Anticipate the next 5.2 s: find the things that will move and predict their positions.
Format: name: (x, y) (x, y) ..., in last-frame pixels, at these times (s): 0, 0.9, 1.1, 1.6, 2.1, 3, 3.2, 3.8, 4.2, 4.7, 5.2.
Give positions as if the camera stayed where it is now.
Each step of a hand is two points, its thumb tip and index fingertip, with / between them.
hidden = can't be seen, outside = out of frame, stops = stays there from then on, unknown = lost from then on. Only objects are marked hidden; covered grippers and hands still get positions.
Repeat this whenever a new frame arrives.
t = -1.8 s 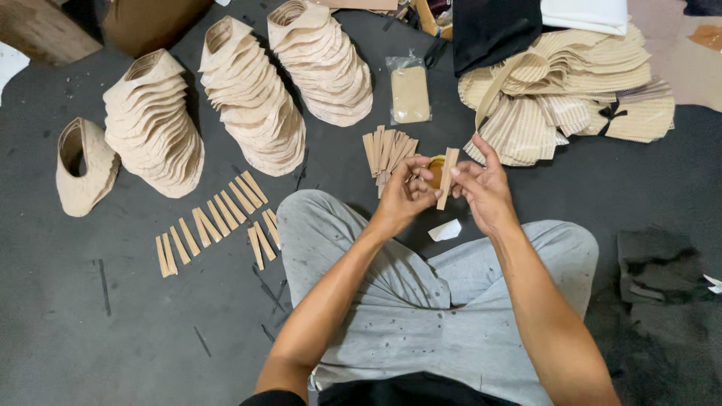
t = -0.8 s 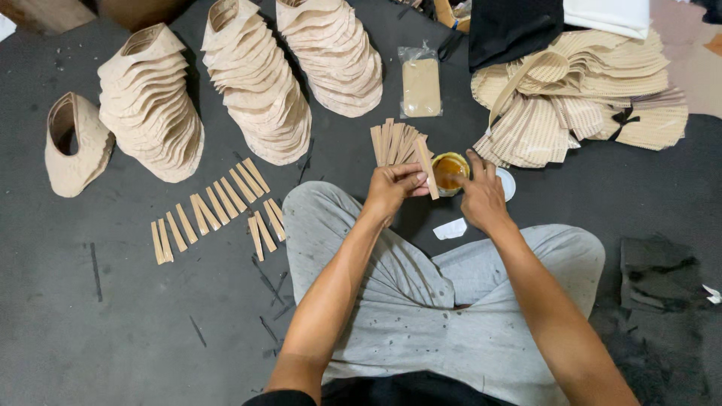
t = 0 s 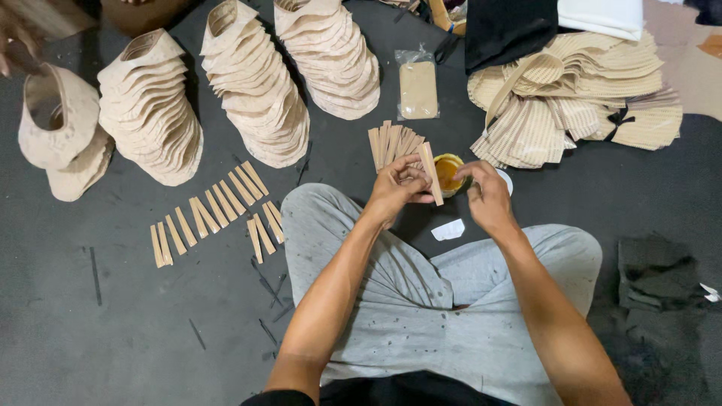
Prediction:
tan strip: (432, 174) (431, 173) (426, 169) (438, 181) (437, 175) (420, 169) (395, 148) (236, 245) (243, 246) stops
left hand: (425, 181)/(423, 157) (425, 180)/(427, 154) (420, 175)/(420, 151) (434, 188)/(433, 159) (429, 185)/(428, 156) (414, 172)/(411, 154) (387, 155)/(381, 138) (233, 243)/(231, 239) (230, 242)/(229, 240) (354, 149)/(354, 138) (397, 149)/(394, 144)
right hand: (475, 189)/(457, 175) (465, 192)/(438, 172) (469, 205)/(442, 188) (469, 186)/(440, 154) (465, 190)/(437, 173) (467, 208)/(440, 199) (476, 205)/(455, 185) (487, 205)/(470, 173) (490, 202)/(475, 172) (482, 204)/(471, 173) (478, 204)/(472, 173)

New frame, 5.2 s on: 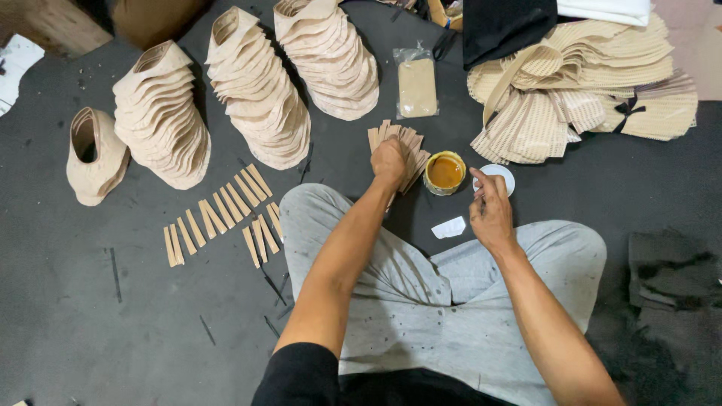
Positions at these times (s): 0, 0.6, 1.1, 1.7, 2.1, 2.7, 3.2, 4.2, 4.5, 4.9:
tan strip: hidden (433, 145) (422, 151) (406, 166) (412, 170) (429, 183) (425, 177) (429, 180) (426, 176) (421, 172)
tan strip: hidden (428, 139) (378, 144) (383, 150) stops
left hand: (399, 147)/(396, 142) (427, 150)/(427, 143) (387, 157)/(368, 139) (405, 173)/(406, 162) (407, 177)/(412, 166) (424, 191)/(425, 163) (419, 184)/(419, 158) (426, 188)/(424, 158) (415, 183)/(419, 157) (415, 178)/(415, 158)
right hand: (480, 200)/(472, 169) (475, 184)/(485, 152) (431, 155)/(462, 120) (471, 188)/(453, 173) (474, 188)/(461, 179) (460, 184)/(439, 157) (461, 196)/(432, 178) (457, 183)/(427, 165) (457, 195)/(426, 183) (459, 208)/(429, 195)

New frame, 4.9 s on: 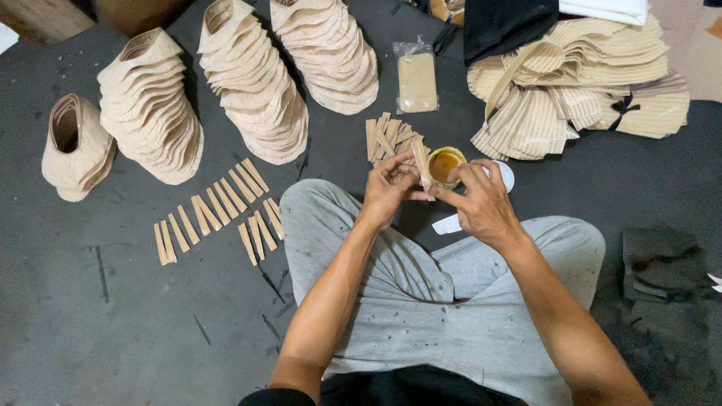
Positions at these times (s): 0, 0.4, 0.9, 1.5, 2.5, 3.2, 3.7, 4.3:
tan strip: (422, 167) (414, 166) (223, 195) (235, 251) stops
tan strip: (384, 142) (384, 142) (384, 142) (384, 142) hidden (402, 137) (411, 163) (419, 170)
left hand: (416, 173)/(415, 152) (410, 169)/(408, 152) (218, 199)/(211, 193) (228, 245)/(227, 242) (405, 129)/(407, 124) (409, 147)/(401, 130) (403, 162)/(405, 156) (413, 170)/(411, 154)
right hand: (461, 204)/(432, 190) (461, 204)/(433, 198) (482, 202)/(464, 177) (484, 202)/(464, 178) (479, 200)/(468, 173) (477, 198)/(468, 171) (463, 182)/(449, 163) (464, 180)/(452, 169)

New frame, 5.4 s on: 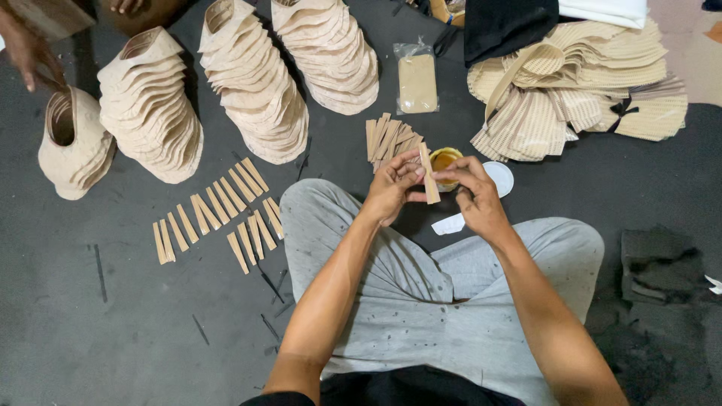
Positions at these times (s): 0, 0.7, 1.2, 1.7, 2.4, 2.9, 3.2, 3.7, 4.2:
tan strip: (429, 173) (433, 181) (428, 172) (417, 170) (211, 221) (227, 252) stops
left hand: (420, 172)/(423, 151) (427, 178)/(429, 162) (416, 167)/(423, 155) (410, 168)/(410, 156) (201, 221)/(201, 216) (213, 246)/(213, 243) (225, 250)/(216, 249) (231, 250)/(224, 250) (219, 257)/(216, 252)
right hand: (465, 197)/(435, 176) (462, 182)/(433, 152) (458, 193)/(429, 182) (459, 205)/(432, 196) (475, 202)/(456, 176) (481, 199)/(462, 176) stops

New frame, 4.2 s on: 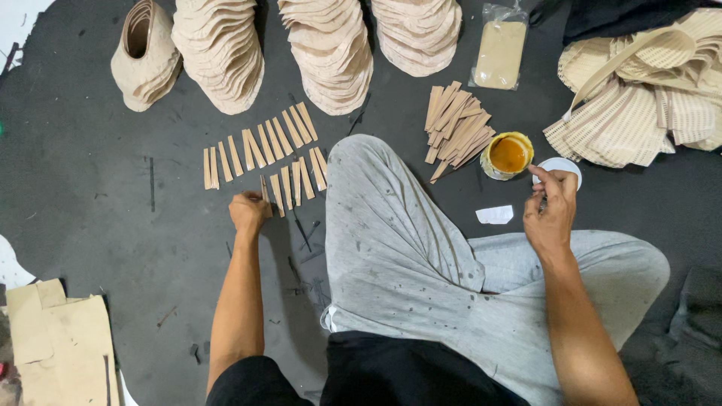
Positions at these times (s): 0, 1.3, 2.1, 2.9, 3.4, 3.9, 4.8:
tan strip: hidden hidden (487, 104) (499, 147) (499, 138) (500, 139) (507, 155)
left hand: (261, 198)/(260, 192) (469, 129)/(469, 129) (482, 116)/(476, 112) (495, 154)/(498, 146) (491, 148)/(496, 135) (491, 151)/(497, 131) (498, 166)/(510, 132)
right hand: (540, 196)/(530, 167) (533, 193)/(533, 161) (536, 195)/(538, 161) (503, 153)/(535, 117) (535, 182)/(521, 159) (528, 181)/(512, 168) (544, 157)/(528, 123)

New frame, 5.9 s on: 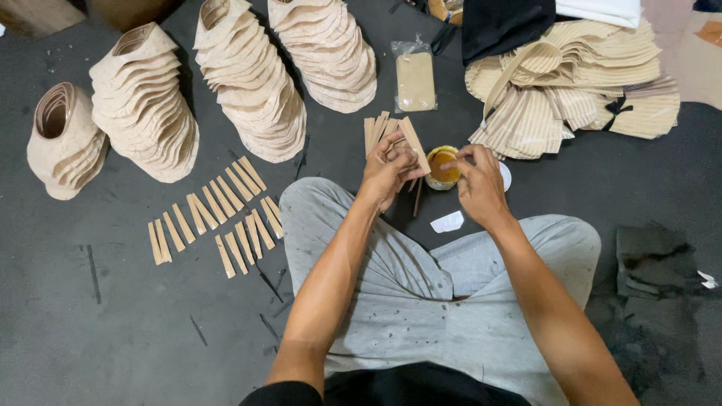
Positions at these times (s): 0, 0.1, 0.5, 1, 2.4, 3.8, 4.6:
tan strip: (414, 147) (417, 148) (423, 153) (435, 166) (411, 148) hidden (209, 265)
left hand: (412, 154)/(408, 132) (414, 159)/(409, 134) (419, 163)/(417, 138) (429, 178)/(430, 145) (407, 154)/(403, 136) (222, 203)/(219, 182) (406, 167)/(398, 156)
right hand: (467, 181)/(447, 168) (463, 177)/(450, 160) (463, 180)/(455, 170) (467, 170)/(445, 142) (457, 193)/(437, 186) (471, 193)/(461, 163) (465, 192)/(457, 163)

